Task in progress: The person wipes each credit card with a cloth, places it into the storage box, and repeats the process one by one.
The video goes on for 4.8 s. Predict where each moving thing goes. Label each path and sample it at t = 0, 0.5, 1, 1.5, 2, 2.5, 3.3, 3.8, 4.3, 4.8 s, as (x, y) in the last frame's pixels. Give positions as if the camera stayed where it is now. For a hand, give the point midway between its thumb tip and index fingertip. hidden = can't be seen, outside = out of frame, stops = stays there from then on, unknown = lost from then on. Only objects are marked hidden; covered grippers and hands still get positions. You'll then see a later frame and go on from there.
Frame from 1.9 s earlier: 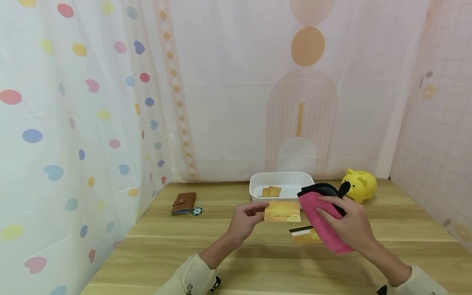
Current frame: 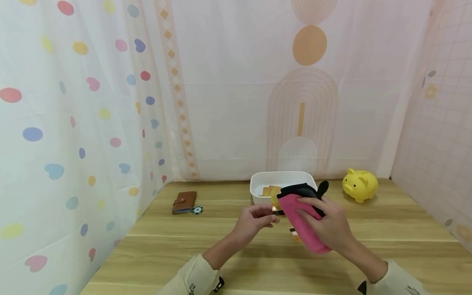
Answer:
pink and black cloth: (305, 217) (298, 219) (300, 217) (304, 215) (309, 213) (313, 211) (318, 212) (317, 214) (317, 214) (323, 218)
gold credit card: (277, 205) (278, 210) (279, 216) (279, 208) (281, 205) (282, 203) (271, 192) stops
left hand: (265, 212) (269, 216) (267, 215) (264, 213) (263, 212) (260, 208) (254, 194) (250, 192) (253, 201) (270, 218)
right hand: (286, 208) (279, 210) (281, 208) (285, 205) (289, 203) (294, 199) (299, 201) (299, 202) (298, 204) (303, 207)

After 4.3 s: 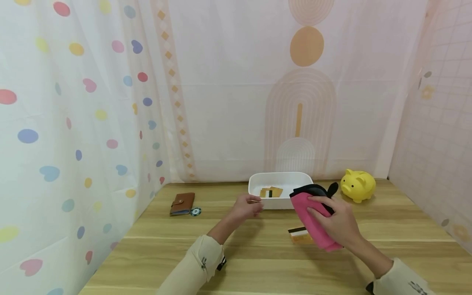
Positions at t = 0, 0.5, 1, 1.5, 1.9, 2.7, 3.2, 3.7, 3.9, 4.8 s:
pink and black cloth: (315, 216) (321, 219) (327, 221) (328, 223) (329, 223) (327, 222) (324, 222) (316, 224) (312, 224) (308, 222)
gold credit card: (299, 235) (299, 235) (299, 235) (303, 234) (302, 235) (301, 231) (297, 226) (290, 219) (286, 218) hidden
left hand: (252, 202) (268, 219) (279, 230) (281, 232) (280, 235) (276, 225) (274, 219) (272, 212) (273, 212) (276, 211)
right hand: (296, 205) (301, 208) (307, 210) (308, 210) (309, 210) (307, 210) (305, 211) (296, 213) (291, 213) (289, 212)

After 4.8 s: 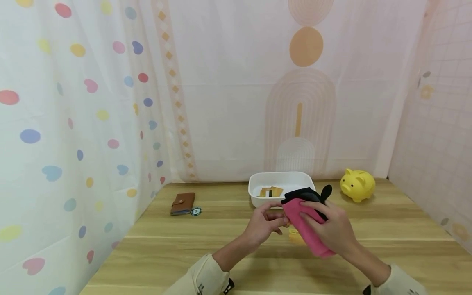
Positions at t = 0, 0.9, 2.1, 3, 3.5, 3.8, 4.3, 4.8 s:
pink and black cloth: (308, 221) (318, 218) (326, 215) (327, 216) (327, 216) (326, 217) (321, 218) (307, 219)
gold credit card: hidden (289, 213) (289, 211) (289, 213) (285, 215) (285, 213) (280, 200) (275, 202)
left hand: (276, 211) (271, 210) (263, 210) (262, 209) (261, 209) (260, 208) (259, 206) (263, 211)
right hand: (289, 211) (299, 206) (307, 202) (308, 203) (307, 203) (306, 203) (302, 207) (287, 209)

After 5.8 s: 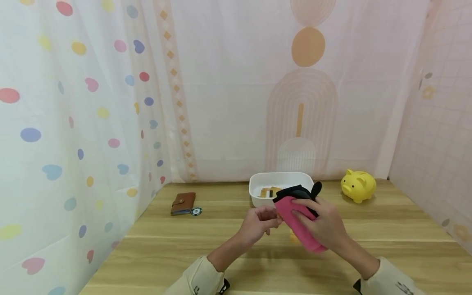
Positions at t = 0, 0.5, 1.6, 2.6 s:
pink and black cloth: (299, 218) (305, 215) (315, 213) (321, 216)
gold credit card: (279, 208) (281, 211) (280, 203) (263, 188)
left hand: (270, 217) (268, 216) (258, 206) (254, 189)
right hand: (281, 208) (286, 204) (295, 203) (301, 204)

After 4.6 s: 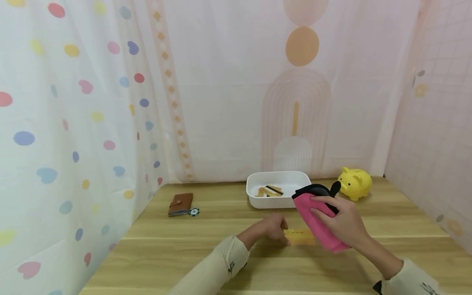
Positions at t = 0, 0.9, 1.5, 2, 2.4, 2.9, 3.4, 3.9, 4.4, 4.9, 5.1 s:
pink and black cloth: (320, 216) (319, 219) (312, 220) (304, 215) (305, 208) (300, 207) (302, 205) (311, 206) (316, 203) (320, 203) (322, 202)
gold credit card: (299, 237) (297, 231) (289, 219) (278, 207) (277, 200) (278, 200) (279, 200) (286, 198) (286, 194) stops
left hand: (277, 234) (272, 231) (273, 218) (270, 209) (270, 201) (273, 201) (273, 201) (274, 203) (269, 198) (264, 194) (264, 198)
right hand: (299, 204) (298, 208) (291, 208) (286, 205) (287, 199) (283, 196) (284, 194) (294, 195) (297, 191) (301, 191) (303, 190)

